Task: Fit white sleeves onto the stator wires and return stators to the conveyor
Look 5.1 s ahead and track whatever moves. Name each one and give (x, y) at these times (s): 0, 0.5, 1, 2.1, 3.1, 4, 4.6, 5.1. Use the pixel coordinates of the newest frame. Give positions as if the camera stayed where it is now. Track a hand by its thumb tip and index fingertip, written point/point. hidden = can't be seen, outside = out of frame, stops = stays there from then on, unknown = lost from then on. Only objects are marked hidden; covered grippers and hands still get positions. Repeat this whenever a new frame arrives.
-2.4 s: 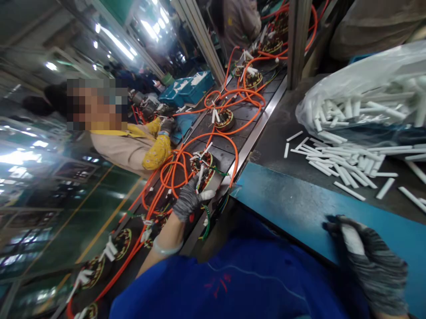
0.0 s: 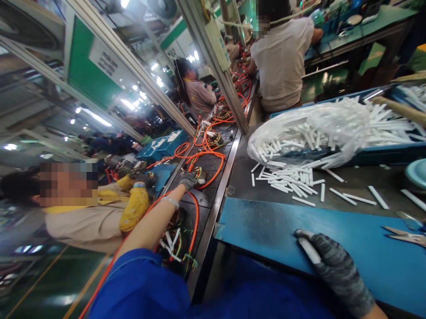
copper-wound stator with orange cable: (196, 175) (255, 210) (270, 212) (274, 217) (276, 220) (275, 219) (276, 219) (279, 220)
left hand: (206, 177)/(203, 175) (263, 228)/(250, 213) (259, 211)/(269, 196) (280, 218)/(274, 212) (272, 223)/(272, 219) (269, 221)/(264, 217) (269, 222)/(267, 216) (280, 226)/(273, 218)
right hand: (308, 246)/(294, 237) (305, 243)/(295, 234) (283, 236)/(273, 222) (287, 219)/(292, 225) (285, 222)/(294, 244) (274, 224)/(275, 231) (273, 228)/(274, 230) (291, 227)/(288, 219)

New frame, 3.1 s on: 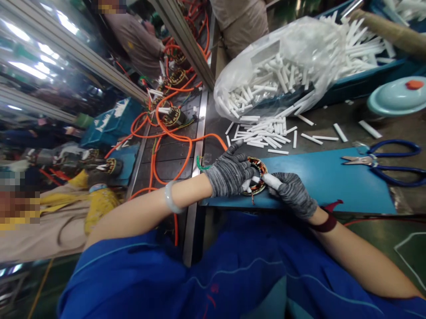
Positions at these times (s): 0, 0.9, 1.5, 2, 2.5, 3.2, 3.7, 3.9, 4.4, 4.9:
left hand: (251, 180)/(250, 176) (247, 178)/(243, 177) (248, 179)/(246, 175) (258, 180)/(252, 175) (231, 170)/(242, 160) (236, 176)/(242, 164) (238, 168)/(252, 148) (255, 176)/(260, 166) (263, 169)/(263, 161) (261, 187)/(269, 181)
right hand: (262, 176)/(272, 192) (252, 180)/(254, 186) (252, 184)/(253, 185) (268, 179)/(265, 172) (266, 188)/(261, 174) (270, 202)/(263, 188) (263, 202)/(259, 190) (262, 200)/(260, 191) (270, 189)/(266, 184) (270, 186)/(267, 183)

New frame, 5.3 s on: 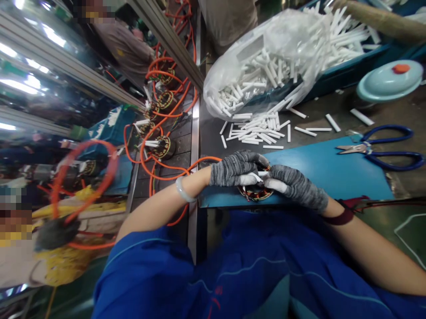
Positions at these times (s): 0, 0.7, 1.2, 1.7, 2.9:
copper-wound stator with orange cable: (256, 179) (258, 180) (258, 181) (249, 165) (250, 168)
white sleeve: (306, 131) (306, 131) (306, 131) (306, 131) (263, 183)
white sleeve: (319, 129) (319, 129) (319, 129) (319, 129) (320, 172)
left hand: (257, 181)/(266, 177) (261, 185)/(267, 177) (272, 189)/(280, 175) (233, 184)/(241, 165) (255, 189)/(253, 172)
right hand: (264, 181)/(259, 180) (272, 185)/(273, 176) (278, 186)/(280, 180) (265, 179)/(261, 177) (281, 187)/(273, 185)

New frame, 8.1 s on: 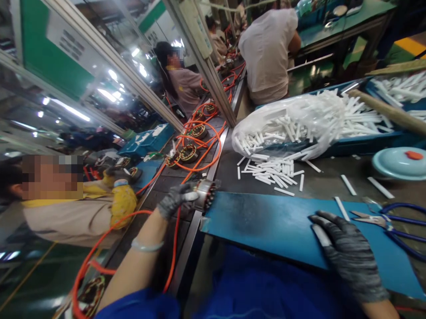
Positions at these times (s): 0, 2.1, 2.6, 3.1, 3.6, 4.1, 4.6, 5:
copper-wound stator with orange cable: hidden (154, 262) (154, 262) (148, 261) (148, 234) hidden hidden hidden
copper-wound stator with orange cable: (205, 195) (237, 216) (235, 217) (235, 216) (236, 218) stops
left hand: (206, 196)/(204, 188) (198, 188)/(195, 191) unknown
right hand: (317, 228)/(313, 217) (247, 221)/(240, 214) (252, 227)/(242, 218) (251, 227)/(241, 217) (256, 227)/(248, 211) (249, 226)/(242, 215) (241, 226)/(240, 226) (234, 223)/(250, 227)

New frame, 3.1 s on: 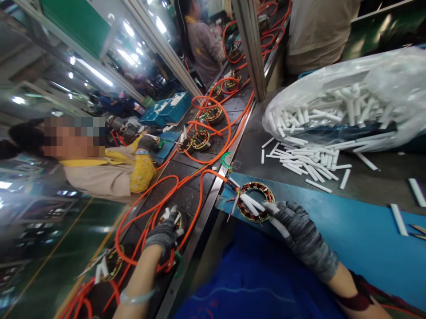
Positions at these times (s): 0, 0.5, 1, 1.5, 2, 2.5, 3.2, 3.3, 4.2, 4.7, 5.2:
copper-wound stator with orange cable: (170, 227) (169, 202) hidden hidden hidden hidden hidden hidden hidden hidden (168, 228)
copper-wound stator with orange cable: (256, 201) (257, 203) (259, 202) (259, 203) (259, 203) (264, 205) (267, 204) (267, 204) (269, 206) (266, 202) (273, 199)
left hand: (179, 230)/(176, 208) (171, 198)/(160, 189) (263, 208)/(262, 196) (253, 207)/(248, 202) (252, 206)/(247, 204) unknown
right hand: (273, 216)/(262, 204) (279, 217)/(272, 199) (272, 215)/(264, 202) (263, 213)/(259, 211) (254, 208)/(268, 214) (276, 217)/(280, 199) (278, 219)/(268, 205) (274, 216)/(264, 203) (278, 215)/(281, 202) unknown

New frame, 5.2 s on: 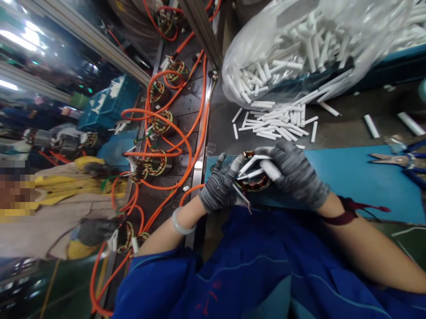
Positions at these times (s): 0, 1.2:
copper-wound stator with orange cable: (253, 172) (244, 161)
left hand: (251, 208)/(242, 157) (256, 177)/(246, 154)

